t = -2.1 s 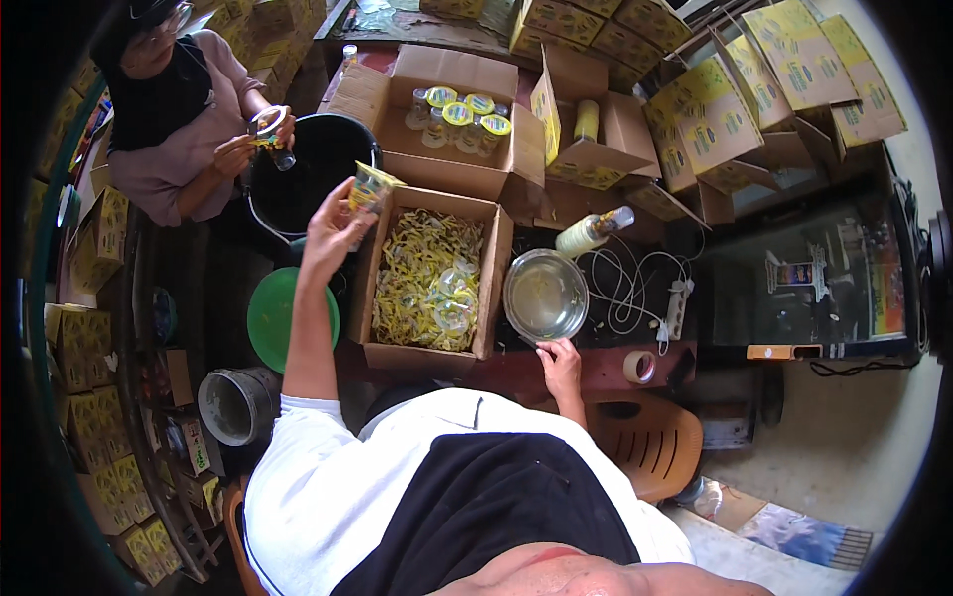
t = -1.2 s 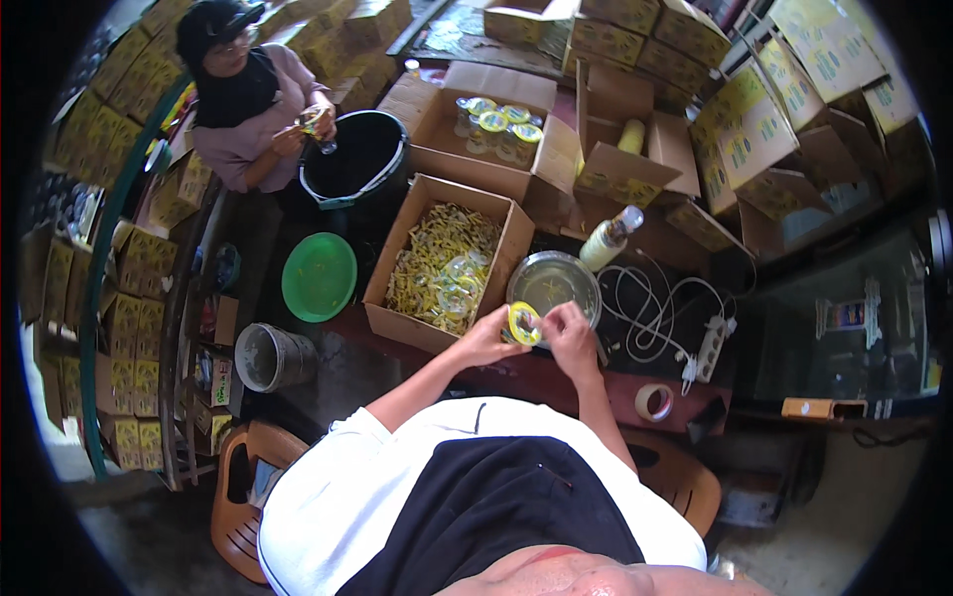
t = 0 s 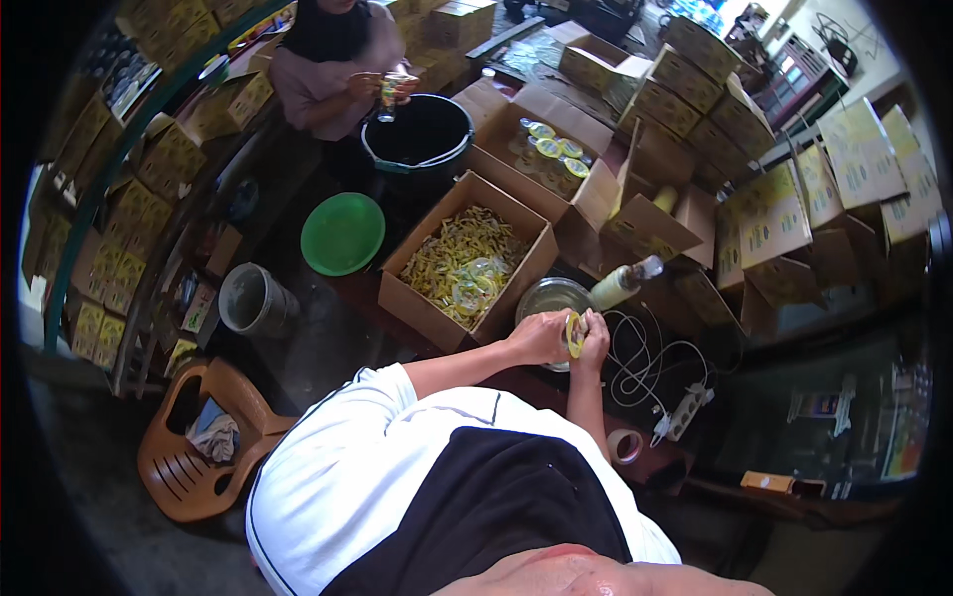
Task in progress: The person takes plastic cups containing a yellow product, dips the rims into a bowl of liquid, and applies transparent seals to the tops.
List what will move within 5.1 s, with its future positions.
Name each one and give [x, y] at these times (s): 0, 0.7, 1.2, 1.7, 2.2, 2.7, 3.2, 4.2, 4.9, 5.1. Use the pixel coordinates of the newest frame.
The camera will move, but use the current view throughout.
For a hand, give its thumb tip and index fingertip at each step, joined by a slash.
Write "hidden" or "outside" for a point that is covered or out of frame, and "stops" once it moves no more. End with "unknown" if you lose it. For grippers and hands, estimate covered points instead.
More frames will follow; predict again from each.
clear plastic cup with yellow rim: [572, 335] [531, 326] [534, 332] [558, 329] [560, 333] [545, 340] [536, 348] [575, 347] [592, 347] [581, 354]
left hand: [573, 353]/[567, 326] [528, 343]/[533, 308] [530, 355]/[538, 333] [554, 351]/[557, 324] [551, 347]/[555, 325] [544, 357]/[547, 323] [537, 374]/[537, 352] [568, 370]/[575, 334] [580, 372]/[586, 345] [576, 374]/[582, 344]
right hand: [590, 311]/[586, 319] [582, 320]/[576, 314] [545, 326]/[554, 325] [573, 308]/[570, 318] [569, 309]/[570, 322] [545, 339]/[562, 346] [545, 342]/[547, 348] [598, 320]/[589, 335] [617, 318]/[606, 330] [668, 340]/[658, 346]

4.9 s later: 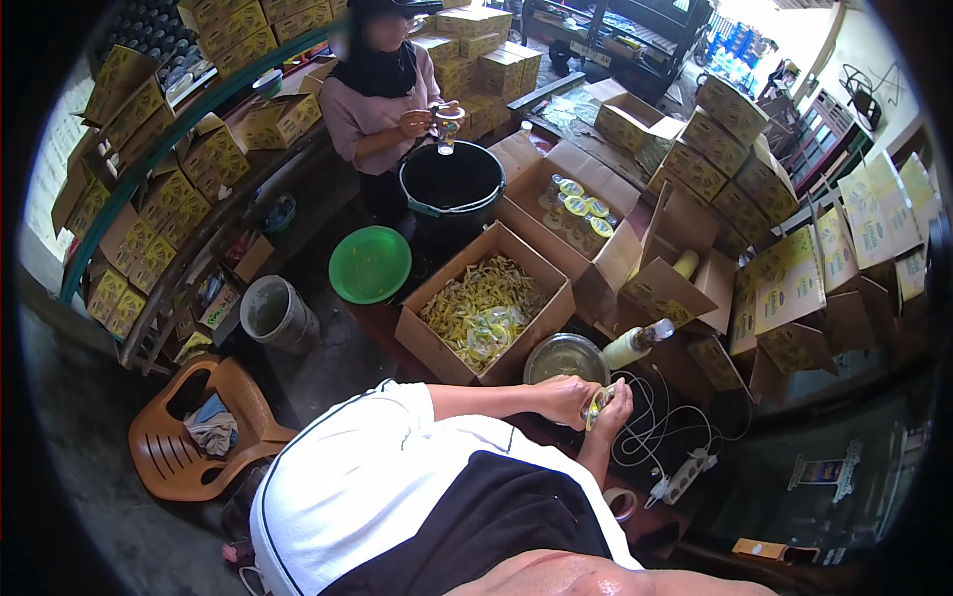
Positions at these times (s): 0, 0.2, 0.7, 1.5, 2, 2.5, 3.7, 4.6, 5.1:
clear plastic cup with yellow rim: [596, 404] [583, 410] [562, 388] [581, 391] [576, 375] [551, 369] [521, 366] [493, 320] [459, 290]
left hand: [581, 427]/[590, 402] [576, 428]/[586, 400] [552, 408]/[566, 366] [579, 414]/[581, 386] [574, 393]/[580, 358] [548, 389]/[556, 352] [528, 380]/[522, 351] [490, 340]/[494, 308] [464, 306]/[461, 290]
right hand: [625, 379]/[612, 389] [674, 405]/[663, 410] [581, 381]/[586, 378] [597, 372]/[585, 378] [666, 392]/[652, 391] [555, 382]/[564, 370] [530, 387]/[533, 394] [491, 330]/[499, 347] [455, 321]/[457, 337]

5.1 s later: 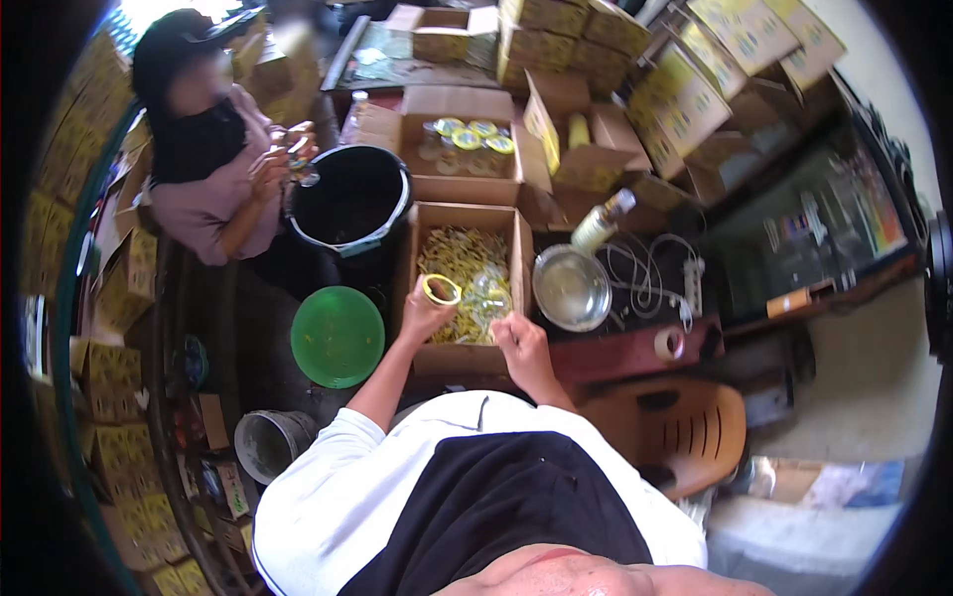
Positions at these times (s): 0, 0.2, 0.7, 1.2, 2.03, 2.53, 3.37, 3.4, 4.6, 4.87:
clear plastic cup with yellow rim: [439, 292] [452, 291] [485, 305] [476, 311] [489, 332] [488, 331] [492, 294] [492, 294] [451, 297] [454, 301]
left hand: [457, 301]/[440, 289] [469, 306]/[452, 284] [487, 324]/[485, 297] [486, 335]/[476, 306] [497, 360]/[489, 331] [494, 353]/[488, 327] [501, 318]/[492, 283] [502, 316]/[493, 282] [466, 314]/[454, 288] [464, 318]/[455, 292]
right hand: [495, 326]/[502, 335] [521, 323]/[521, 331] [509, 294]/[501, 292] [473, 304]/[482, 298] [496, 322]/[503, 322] [495, 317]/[502, 318] [572, 296]/[577, 296] [573, 299]/[578, 296] [563, 309]/[563, 305] [545, 313]/[550, 304]

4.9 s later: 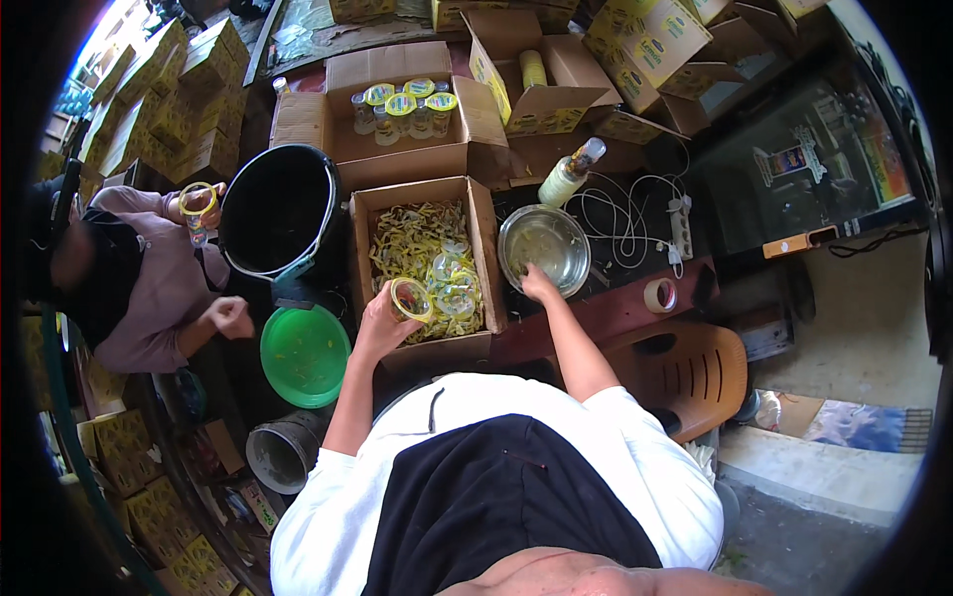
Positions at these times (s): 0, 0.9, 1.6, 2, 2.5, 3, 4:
right hand: [519, 276]/[524, 264] [524, 229]/[523, 217] [541, 255]/[535, 241] [514, 277]/[510, 266] [509, 272]/[508, 269] [528, 221]/[528, 216] [530, 264]/[531, 249]

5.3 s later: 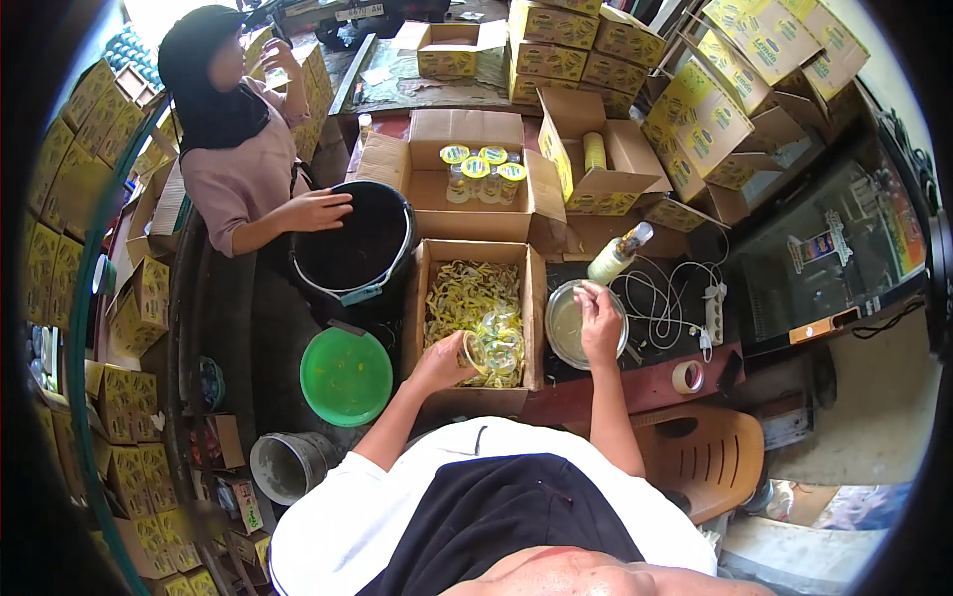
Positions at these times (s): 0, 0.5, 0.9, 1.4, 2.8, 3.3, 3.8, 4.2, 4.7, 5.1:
clear plastic cup with yellow rim: [471, 353] [466, 354] [468, 350] [473, 340] [480, 304] [485, 308] [487, 306] [494, 305] [488, 305] [479, 311]
small metal blade: [634, 355] [634, 355] [634, 355] [634, 355] hidden [641, 313] [580, 336] [589, 323] [540, 313] [540, 325]
left hand: [475, 373]/[466, 349] [473, 371]/[466, 345] [475, 369]/[467, 345] [481, 359]/[470, 333] [499, 324]/[481, 290] [499, 327]/[478, 290] [504, 327]/[482, 284] [506, 326]/[485, 286] [498, 322]/[489, 291] [489, 328]/[479, 303]
right hand: [586, 297]/[586, 286] [529, 328]/[528, 312] [572, 355]/[574, 336] [605, 330]/[606, 321] [637, 354]/[635, 352] [635, 323]/[641, 319] [584, 345]/[583, 338] [590, 323]/[593, 318] [545, 326]/[555, 313] [542, 336]/[553, 335]

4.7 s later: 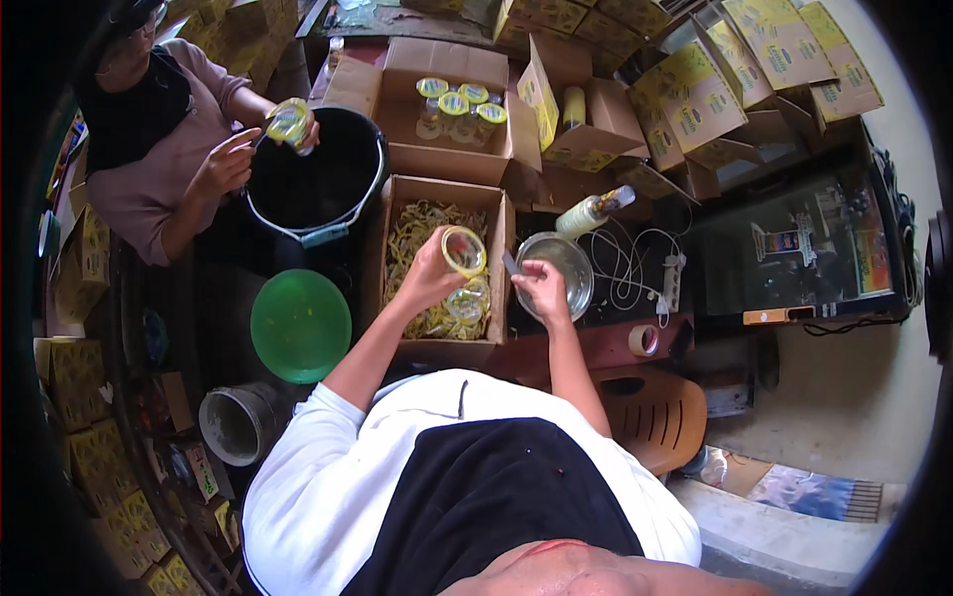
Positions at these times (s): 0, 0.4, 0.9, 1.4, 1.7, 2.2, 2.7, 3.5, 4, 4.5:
clear plastic cup with yellow rim: [462, 253] [449, 259] [448, 261] [457, 258] [459, 256] [464, 245] [467, 254] [452, 258] [472, 280] [460, 264]
small metal blade: [511, 264] [505, 275] [507, 284] [500, 286] [507, 275] [505, 264] [488, 270] [494, 264] [493, 264] [487, 279]
left hand: [472, 272]/[462, 238] [460, 278]/[450, 250] [461, 277]/[448, 249] [468, 276]/[457, 248] [468, 275]/[460, 247] [468, 260]/[458, 226] [471, 275]/[464, 248] [462, 278]/[450, 239] [463, 275]/[462, 266] [467, 271]/[462, 269]
right hand: [512, 277]/[523, 264] [504, 285]/[516, 286] [501, 288]/[506, 291] [495, 287]/[503, 290] [506, 284]/[511, 287] [515, 277]/[515, 268] [502, 285]/[496, 271] [504, 275]/[501, 269] [496, 273]/[497, 267] [487, 291]/[489, 280]

